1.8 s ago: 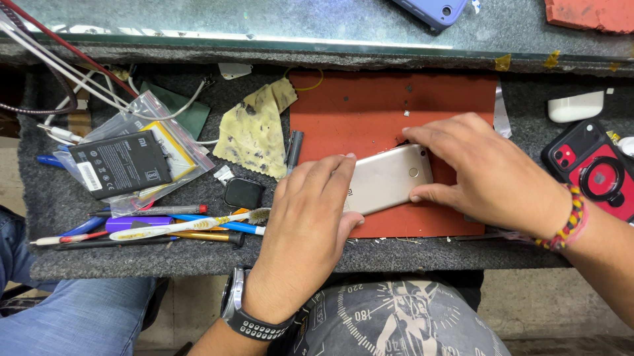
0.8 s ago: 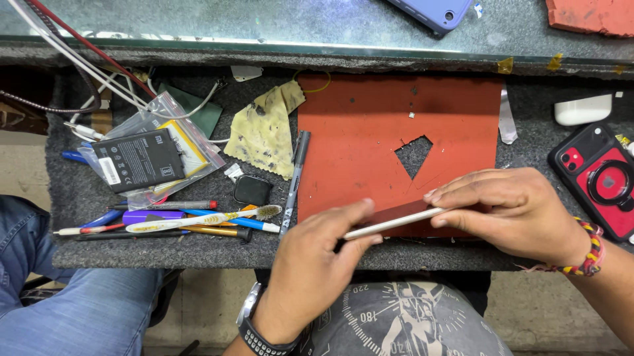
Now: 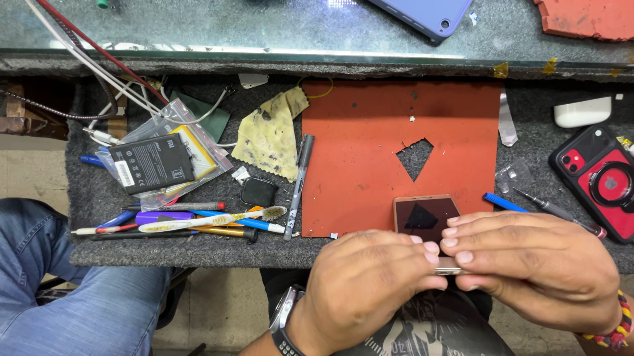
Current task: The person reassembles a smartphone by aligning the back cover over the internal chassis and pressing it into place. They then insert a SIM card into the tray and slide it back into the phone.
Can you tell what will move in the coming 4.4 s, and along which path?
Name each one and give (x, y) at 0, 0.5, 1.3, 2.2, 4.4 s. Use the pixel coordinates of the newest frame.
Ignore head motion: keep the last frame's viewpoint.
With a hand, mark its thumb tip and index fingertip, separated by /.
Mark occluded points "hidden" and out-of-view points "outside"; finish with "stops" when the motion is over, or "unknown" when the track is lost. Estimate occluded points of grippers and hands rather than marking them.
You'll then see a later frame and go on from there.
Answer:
gold smartphone: (428, 233) (439, 222) (421, 194) (420, 183) (378, 191)
left hand: (437, 283)/(427, 253) (419, 247)/(414, 218) (389, 221)/(393, 202) (372, 214)/(370, 169) (360, 210)/(356, 190)
right hand: (467, 278)/(465, 251) (484, 264)/(490, 222) (472, 214)/(469, 198) (470, 174)/(454, 165) unknown

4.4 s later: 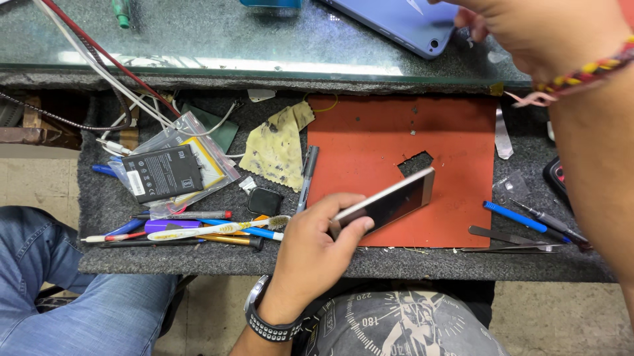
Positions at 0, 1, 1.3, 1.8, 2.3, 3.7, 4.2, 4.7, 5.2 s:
gold smartphone: (383, 206) (353, 218) (354, 219) (351, 217) (347, 221) (413, 283) (414, 286) (406, 291) (424, 264)
SIM tray with red SIM card: hidden (422, 238) (418, 240) (420, 241) (414, 241) (419, 307) (417, 313) (418, 310) hidden
left hand: (365, 224)/(361, 204) (378, 247)/(367, 196) (380, 249)/(368, 201) (383, 246)/(371, 204) (380, 248)/(375, 218) (418, 259)/(457, 241) (417, 264)/(460, 244) (413, 261)/(446, 247) (415, 258)/(452, 237)

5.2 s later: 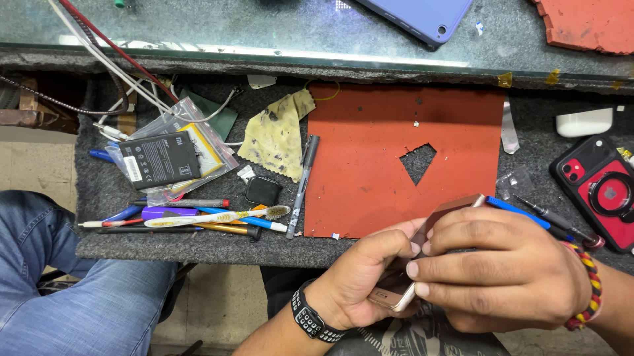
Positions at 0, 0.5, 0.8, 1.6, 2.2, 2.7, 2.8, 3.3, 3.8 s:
gold smartphone: (424, 251) (379, 205) (411, 226) (446, 249) (439, 212) (449, 206) (450, 203) (449, 206) (456, 215)
left hand: (416, 246)/(455, 227) (381, 226)/(372, 188) (373, 243)/(373, 214) (379, 267)/(382, 256) (455, 245)/(450, 214) (461, 242)/(459, 221) (463, 241)/(461, 220) (448, 236)/(436, 201) (447, 233)/(452, 207)
right hand: (431, 284)/(423, 276) (429, 268)/(424, 209) (477, 227)/(466, 205) (502, 235)/(498, 211) (481, 248)/(492, 220) (472, 236)/(485, 217) (468, 236)/(483, 217) (475, 224)/(491, 209) (466, 238)/(484, 219)

